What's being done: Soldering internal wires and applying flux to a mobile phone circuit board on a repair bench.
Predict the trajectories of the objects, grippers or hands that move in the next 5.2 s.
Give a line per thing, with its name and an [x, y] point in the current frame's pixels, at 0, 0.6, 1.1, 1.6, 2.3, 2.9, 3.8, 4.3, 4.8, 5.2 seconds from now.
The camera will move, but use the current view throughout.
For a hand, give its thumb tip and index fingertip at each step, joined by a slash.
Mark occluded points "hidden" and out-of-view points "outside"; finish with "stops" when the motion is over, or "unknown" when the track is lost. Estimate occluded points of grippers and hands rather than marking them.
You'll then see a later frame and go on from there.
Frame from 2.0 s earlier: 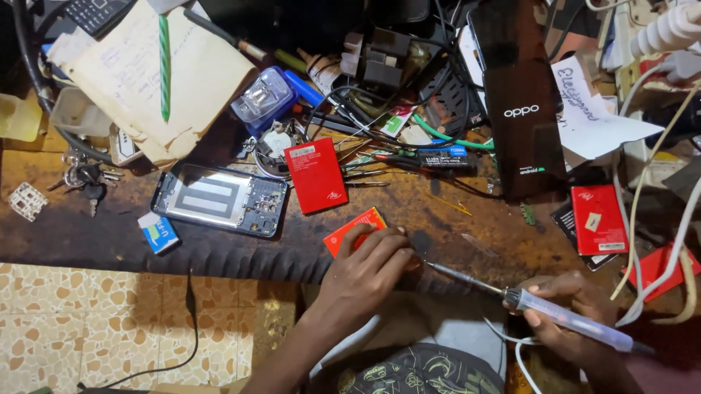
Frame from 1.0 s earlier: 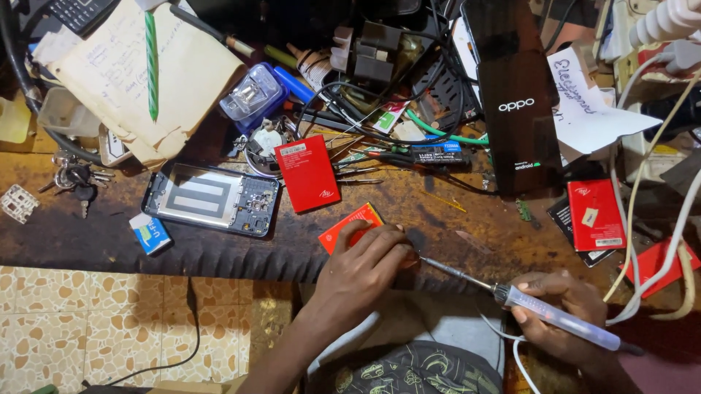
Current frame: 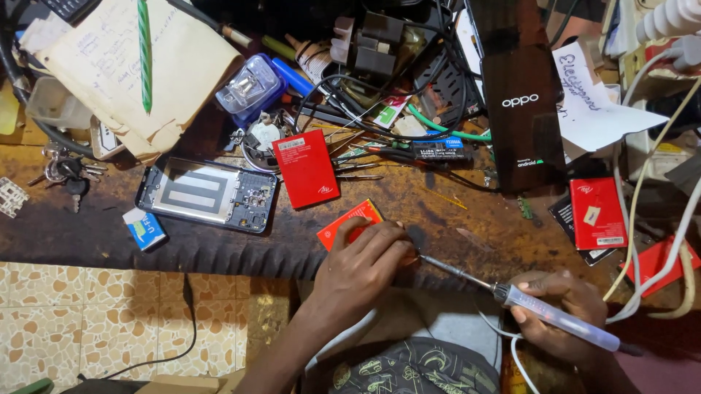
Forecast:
soldering iron with translucent handle: [518, 298] [519, 297] [519, 297] [519, 299] [520, 298] [517, 299] [549, 285] [450, 224] [444, 218] [439, 208]
orange-red phone battery: [349, 223] [349, 223] [348, 224] [348, 224] [350, 223] [350, 223] [352, 223] [351, 227] [360, 223] [371, 210]
right hand: [514, 310]/[524, 290] [516, 311]/[528, 291] [513, 309]/[524, 289] [515, 311]/[524, 291] [515, 310]/[526, 293] [513, 310]/[524, 290] [544, 320]/[527, 293] [422, 267]/[438, 252] [426, 257]/[433, 250] [421, 246]/[422, 237]

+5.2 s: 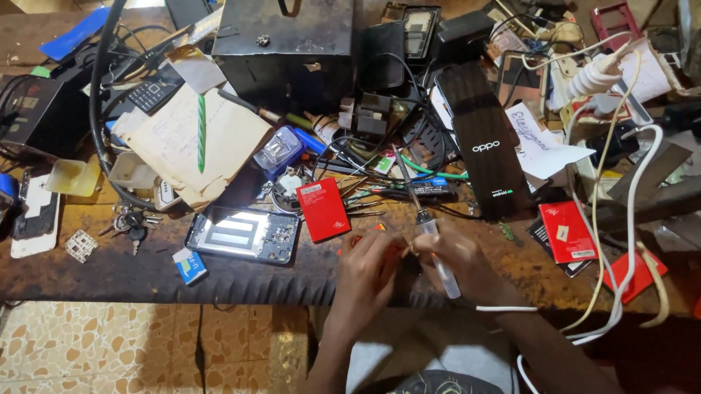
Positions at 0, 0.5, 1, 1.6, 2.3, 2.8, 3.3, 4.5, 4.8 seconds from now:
soldering iron with translucent handle: [428, 227] [420, 215] [433, 213] [437, 211] [434, 211] [433, 210] [436, 208] [438, 206] [442, 205]
orange-red phone battery: [375, 230] [385, 243] [389, 242] [384, 242] stops
left hand: [395, 260]/[403, 247] [400, 240]/[404, 229] [404, 239]/[406, 234] [400, 235]/[399, 238] [400, 237]/[399, 240] [396, 235]/[397, 240] [400, 239]/[397, 235] [398, 242]/[397, 235] [399, 238]/[392, 223]
right hand: [418, 260]/[417, 249] [417, 237]/[402, 232] [417, 247]/[418, 233] [417, 244]/[422, 234] [420, 243]/[420, 231] [417, 245]/[423, 232] [414, 239]/[423, 230] [407, 236]/[420, 227] [413, 232]/[425, 226]

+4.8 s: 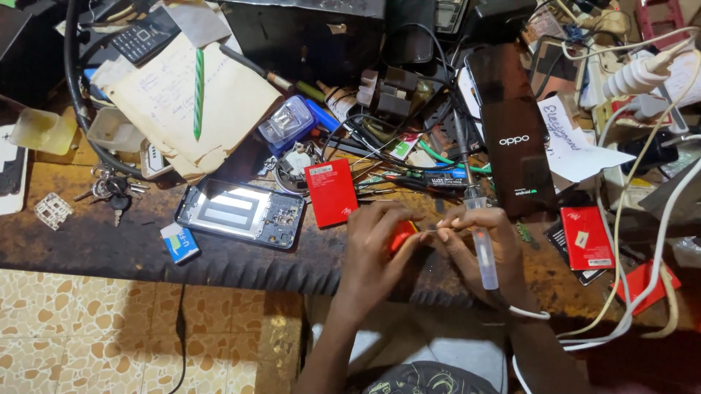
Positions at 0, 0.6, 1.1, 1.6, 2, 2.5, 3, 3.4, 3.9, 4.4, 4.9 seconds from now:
soldering iron with translucent handle: [475, 204] [493, 208] [509, 205] [520, 203] [488, 223] [471, 219] [468, 221] [482, 214] [495, 212] [503, 210] [498, 215]
orange-red phone battery: [401, 234] [392, 230] [394, 229] [393, 228] [393, 229] [390, 229] [390, 230] [386, 224] [381, 227] [387, 230] [360, 229]
short thin wire: [429, 230] [441, 226] [454, 222] [462, 224] [447, 228] [429, 233] [425, 230] [436, 225] [443, 222] [451, 223] [451, 227]
left hand: [422, 235]/[416, 218] [415, 229]/[406, 202] [413, 229]/[406, 202] [412, 228]/[406, 202] [413, 230]/[405, 203] [416, 234]/[402, 202] [415, 232]/[403, 205] [387, 230]/[390, 195] [377, 230]/[381, 194] [396, 224]/[391, 197] [435, 232]/[425, 230]
right hand: [438, 230]/[454, 225] [452, 230]/[471, 228] [466, 225]/[485, 224] [473, 227]/[496, 223] [444, 254]/[462, 242] [439, 236]/[447, 242] [435, 245]/[454, 245] [448, 232]/[459, 237] [457, 231]/[469, 233] [465, 232]/[480, 228] [462, 232]/[472, 233]

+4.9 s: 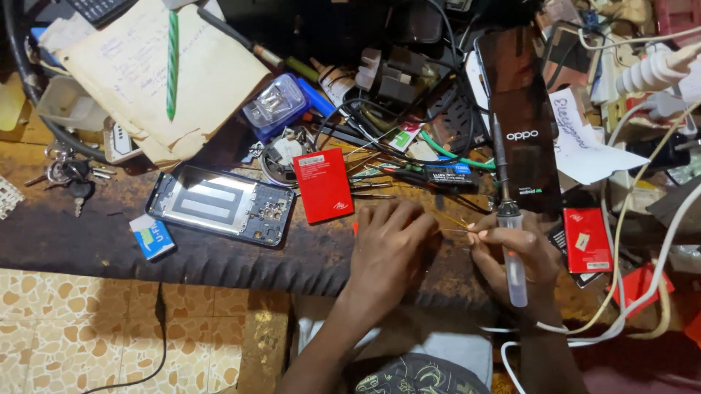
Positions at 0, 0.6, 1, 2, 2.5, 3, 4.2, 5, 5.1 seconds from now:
soldering iron with translucent handle: [509, 219] [522, 218] [525, 217] [548, 243] [669, 347] [606, 334] [521, 320] stops
orange-red phone battery: [357, 228] [356, 227] [356, 226] [373, 236] [375, 235] [370, 237] [360, 242] stops
short thin wire: [457, 230] [463, 232] [464, 236] hidden hidden hidden [427, 268] stops
left hand: [438, 234]/[428, 231] [428, 234]/[428, 236] [439, 240]/[439, 224] [460, 249]/[463, 235] [458, 257]/[462, 242] [442, 254]/[447, 255] [405, 270]/[411, 265] [408, 274]/[417, 273] [406, 275]/[415, 272]
right hand: [467, 235]/[480, 237] [481, 237]/[499, 241] [480, 236]/[501, 240] [506, 267]/[525, 260] [685, 348]/[658, 357] [624, 330]/[585, 339] [512, 331]/[528, 314] stops

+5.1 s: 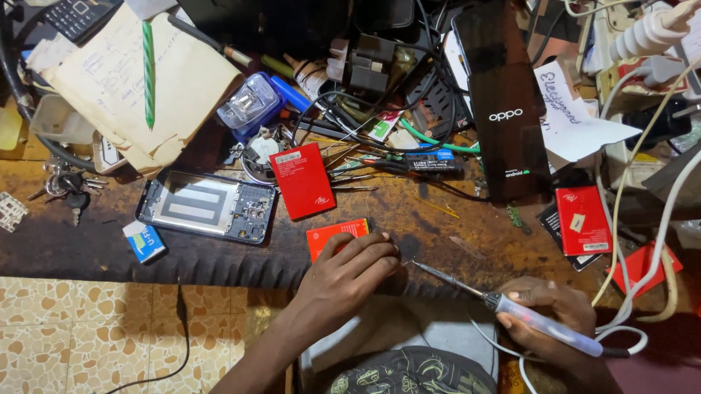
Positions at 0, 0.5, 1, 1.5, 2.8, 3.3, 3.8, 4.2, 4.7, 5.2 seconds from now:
soldering iron with translucent handle: [505, 305] [505, 304] [504, 304] [505, 302] [504, 301] [505, 304] [501, 301] [502, 303] [502, 301] [512, 292]
right hand: [499, 320]/[512, 302] [498, 317]/[511, 299] [500, 317]/[513, 303] [500, 315]/[514, 299] [503, 313]/[516, 297] [504, 314]/[515, 295] [501, 313]/[505, 293] [499, 311]/[502, 298] [501, 314]/[507, 290] [520, 322]/[507, 294]

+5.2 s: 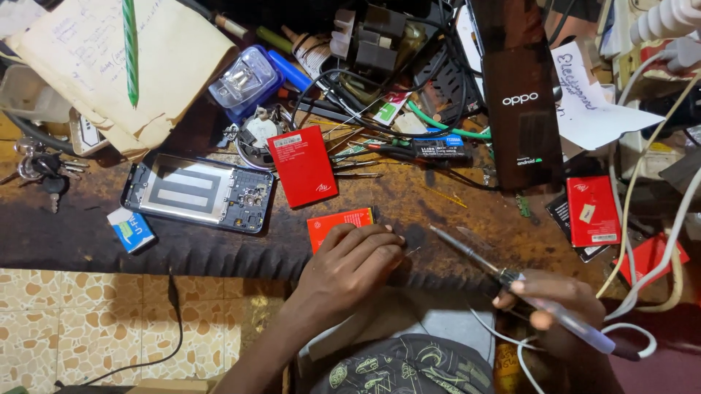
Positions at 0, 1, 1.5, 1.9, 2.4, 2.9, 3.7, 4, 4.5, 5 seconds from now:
soldering iron with translucent handle: [522, 288] [447, 234] [442, 235] [434, 234] [442, 232] [439, 234] [516, 294] [487, 294] stops
orange-red phone battery: [338, 227] [339, 226] [339, 225] [339, 225] [338, 226] [340, 228] [319, 234] stops
short thin wire: [413, 251] [413, 254] [411, 256] [408, 255] [410, 255] [413, 255] [402, 232] hidden hidden hidden
left hand: [395, 259]/[399, 252] [389, 258]/[397, 251] [389, 259]/[396, 252] [387, 257]/[394, 252] [390, 259]/[395, 251] [398, 255]/[400, 248] [394, 238]/[392, 232] stops
right hand: [531, 319]/[518, 289] [434, 259]/[439, 252] [429, 262]/[434, 256] [433, 259]/[424, 255] [427, 262]/[433, 254] [427, 262]/[430, 256] [509, 309]/[518, 281] [481, 306]/[498, 287] stops

